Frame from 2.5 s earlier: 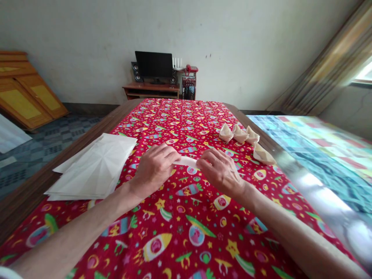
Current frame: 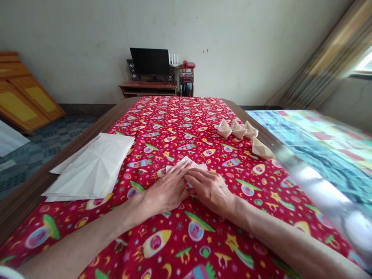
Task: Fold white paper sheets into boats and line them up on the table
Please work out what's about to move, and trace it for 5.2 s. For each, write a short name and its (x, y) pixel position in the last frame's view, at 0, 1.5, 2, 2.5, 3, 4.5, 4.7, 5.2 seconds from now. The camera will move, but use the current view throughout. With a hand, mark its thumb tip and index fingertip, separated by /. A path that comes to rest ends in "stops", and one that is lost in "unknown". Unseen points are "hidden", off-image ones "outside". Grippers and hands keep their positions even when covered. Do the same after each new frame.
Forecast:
white folded paper boat: (187, 165) (183, 165) (183, 157) (184, 159) (188, 165) (188, 172) stops
left hand: (191, 190)/(198, 174) (172, 173)/(178, 163) (178, 162)/(168, 141) (186, 163)/(192, 149) (178, 162)/(189, 152) (182, 182)/(186, 182) (181, 184)/(183, 183) (178, 181)/(179, 174)
right hand: (190, 185)/(187, 183) (190, 173)/(191, 173) (192, 162)/(194, 166) (192, 165)/(191, 161) (197, 163)/(194, 159) (195, 172)/(194, 172) (195, 171)/(194, 171) (192, 181)/(189, 178)

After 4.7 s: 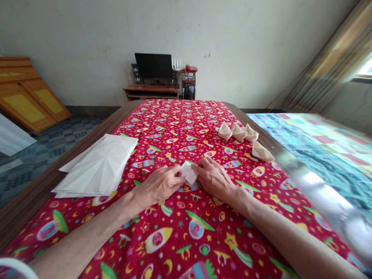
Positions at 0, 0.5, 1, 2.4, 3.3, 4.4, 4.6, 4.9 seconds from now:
white folded paper boat: (189, 173) (187, 172) (187, 173) (188, 175) (187, 174) (189, 171) (189, 169) (191, 164)
left hand: (183, 183)/(184, 183) (179, 181)/(181, 174) (178, 173)/(178, 176) (182, 174)/(188, 169) (173, 182)/(177, 181) (182, 166)/(173, 175) (184, 164)/(178, 173) (186, 157)/(190, 162)
right hand: (196, 171)/(195, 172) (194, 181)/(190, 178) (193, 172)/(194, 175) (191, 168)/(196, 169) (202, 178)/(191, 173) (201, 176)/(198, 175) (189, 176)/(190, 164) (197, 163)/(194, 166)

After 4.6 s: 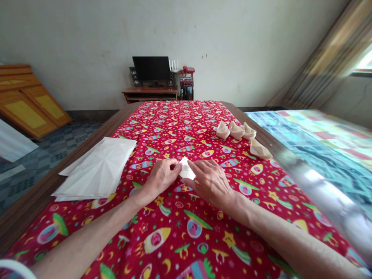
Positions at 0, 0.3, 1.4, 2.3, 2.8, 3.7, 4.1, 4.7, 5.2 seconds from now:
left hand: (181, 164)/(175, 173) (182, 157)/(187, 162) (181, 176)/(187, 174) (182, 185)/(184, 175) (179, 178)/(182, 180) (175, 170)/(177, 169) (173, 179)/(188, 168) (173, 178)/(186, 171) (171, 180)/(184, 172)
right hand: (186, 176)/(187, 164) (194, 163)/(192, 166) (195, 175)/(187, 181) (192, 187)/(185, 179) (190, 178)/(184, 177) (187, 167)/(191, 168) (187, 166)/(193, 168) (194, 166)/(198, 168) (189, 173)/(187, 176)

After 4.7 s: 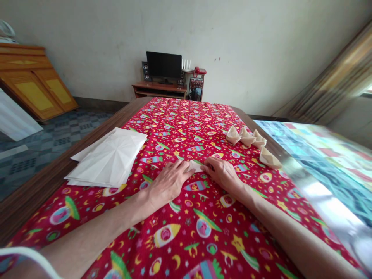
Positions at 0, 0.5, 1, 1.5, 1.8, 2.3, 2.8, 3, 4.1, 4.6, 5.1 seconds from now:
white folded paper boat: (196, 167) (194, 166) (191, 167) (191, 165) (190, 164) (190, 168) (190, 173) (190, 173) (190, 172) (190, 172) (187, 164)
left hand: (183, 176)/(197, 171) (182, 178)/(194, 171) (179, 177)/(187, 176) (186, 172)/(194, 164) (191, 168)/(187, 149) (184, 164)/(188, 159) (185, 174)/(188, 174) (186, 178)/(186, 177) (187, 170)/(181, 172) (183, 168)/(178, 171) (182, 164)/(178, 170)
right hand: (204, 166)/(207, 169) (199, 173)/(196, 176) (199, 172)/(196, 170) (196, 168)/(196, 169) (194, 167)/(196, 169) (199, 169)/(193, 163) (198, 175)/(195, 173) (198, 176)/(196, 174) (193, 171)/(198, 173) (196, 171)/(199, 173) (191, 175)/(195, 183)

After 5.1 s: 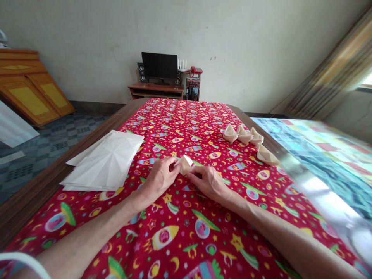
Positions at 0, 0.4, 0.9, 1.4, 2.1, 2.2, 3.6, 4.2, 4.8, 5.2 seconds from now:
white folded paper boat: (185, 164) (185, 170) (189, 173) (188, 174) (188, 175) (188, 174) (192, 159) (189, 164) (195, 166) (192, 165)
left hand: (179, 164)/(175, 171) (183, 166)/(181, 169) (184, 173)/(182, 176) (182, 173)/(180, 176) (182, 173)/(175, 176) (181, 172)/(174, 175) (182, 151)/(180, 153) (173, 159)/(173, 163) (180, 174)/(196, 167) (175, 179)/(195, 169)
right hand: (189, 175)/(193, 183) (191, 169)/(189, 162) (198, 173)/(196, 176) (194, 173)/(194, 175) (193, 173)/(197, 173) (194, 173)/(198, 174) (206, 156)/(204, 161) (206, 160)/(206, 164) (206, 161)/(206, 164) (202, 174)/(191, 166)

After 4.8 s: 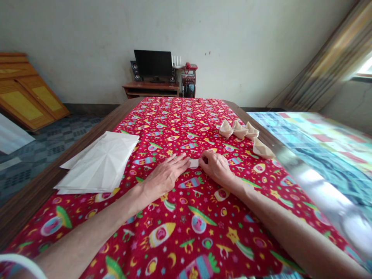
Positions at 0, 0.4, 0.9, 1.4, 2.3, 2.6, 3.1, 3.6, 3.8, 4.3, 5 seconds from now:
white folded paper boat: (191, 164) (187, 163) (187, 165) (187, 165) (181, 165) (181, 172) (186, 175) (186, 175) (185, 173) (190, 174) (268, 142)
left hand: (176, 172)/(192, 164) (171, 177)/(191, 166) (166, 176)/(181, 168) (168, 168)/(179, 164) (181, 167)/(183, 166) (181, 168)/(182, 168) (183, 171)/(186, 167) (185, 174)/(190, 166) (185, 172)/(189, 167) (189, 171)/(190, 165) (185, 172)/(189, 170)
right hand: (202, 158)/(202, 161) (198, 171)/(187, 164) (201, 170)/(194, 170) (195, 169)/(196, 162) (189, 179)/(190, 176) (190, 166)/(192, 165) (193, 169)/(195, 177) (193, 171)/(196, 178) (194, 169)/(194, 173) (188, 177)/(185, 179) (271, 139)/(267, 142)

